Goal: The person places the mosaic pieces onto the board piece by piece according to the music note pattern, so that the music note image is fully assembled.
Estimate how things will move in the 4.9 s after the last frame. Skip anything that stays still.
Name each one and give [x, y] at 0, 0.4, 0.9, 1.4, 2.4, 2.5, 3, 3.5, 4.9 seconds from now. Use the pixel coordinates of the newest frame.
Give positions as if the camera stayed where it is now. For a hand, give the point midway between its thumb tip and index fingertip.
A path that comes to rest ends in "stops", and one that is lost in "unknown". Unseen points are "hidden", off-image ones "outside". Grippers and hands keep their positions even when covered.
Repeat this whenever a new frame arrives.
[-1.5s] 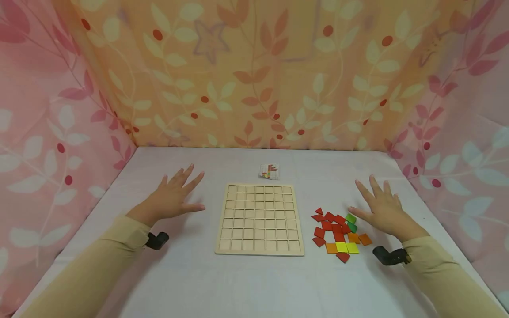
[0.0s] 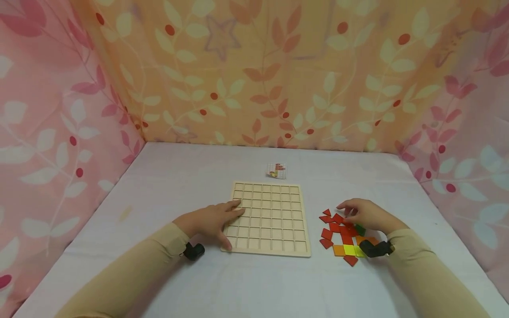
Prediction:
red square tile: [338, 218] [338, 218] [338, 218] [337, 220] [332, 207] [326, 203] [291, 188] [270, 185] [266, 188]
right hand: [339, 217] [336, 220] [338, 221] [338, 221] [332, 208] [326, 203] [292, 187] [271, 183] [271, 184]

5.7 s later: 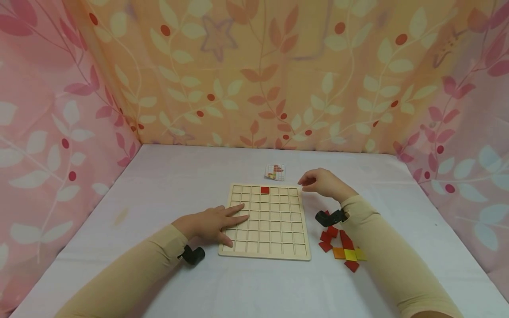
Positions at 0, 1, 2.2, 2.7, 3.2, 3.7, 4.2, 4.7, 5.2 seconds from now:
red triangle tile: hidden [325, 213] [322, 205] [305, 194] [281, 190] [274, 189] stops
right hand: [301, 188] [325, 215] [322, 209] [305, 196] [283, 191] [275, 190] stops

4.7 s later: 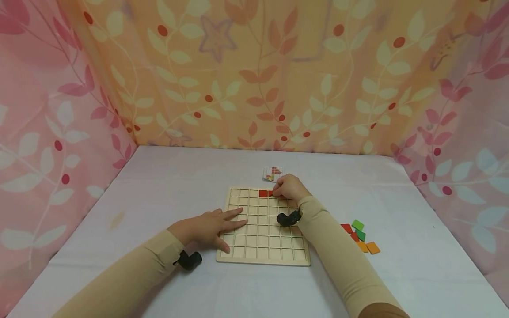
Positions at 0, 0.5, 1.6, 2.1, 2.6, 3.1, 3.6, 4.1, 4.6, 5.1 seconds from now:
red square tile: [331, 235] [331, 235] [331, 235] [331, 235] [331, 235] [330, 234] [328, 229] [314, 212] [286, 203] [267, 199]
right hand: [272, 195] [272, 195] [316, 202] [329, 220] [331, 235] [330, 235] [328, 231] [313, 212] [287, 202] [268, 197]

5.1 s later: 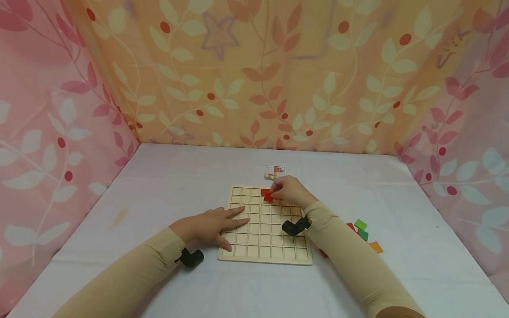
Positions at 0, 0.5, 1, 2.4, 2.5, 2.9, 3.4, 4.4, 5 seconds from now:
red square tile: [328, 242] [328, 242] [328, 242] [328, 242] [328, 242] [328, 242] [327, 242] [328, 241] [320, 222]
right hand: [270, 196] [265, 198] [270, 198] [313, 222] [314, 223] [323, 235] [324, 242] [330, 244] [321, 222]

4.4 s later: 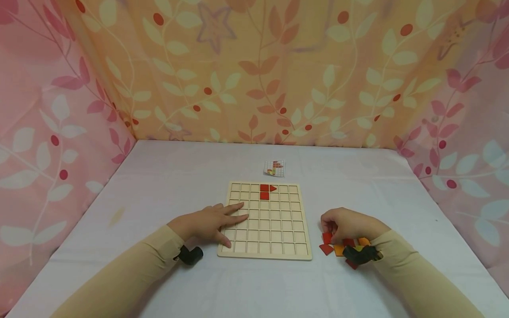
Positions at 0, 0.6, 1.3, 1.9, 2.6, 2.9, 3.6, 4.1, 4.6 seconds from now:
red square tile: [328, 238] [320, 218] [291, 195] [275, 195] stops
right hand: [329, 240] [320, 218] [291, 193] [276, 193] [274, 195] [275, 195] [304, 197] [328, 211] [335, 223]

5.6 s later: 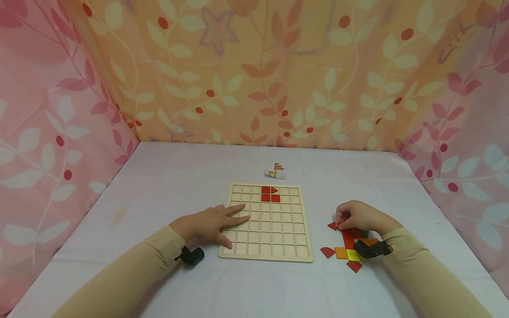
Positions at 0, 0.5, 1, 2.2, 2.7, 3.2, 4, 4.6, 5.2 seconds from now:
red triangle tile: [340, 225] [329, 211] [308, 199] [284, 198] stops
right hand: [338, 227] [329, 214] [306, 202] [285, 199] [285, 200] [293, 200] [336, 214] [352, 225] [352, 228]

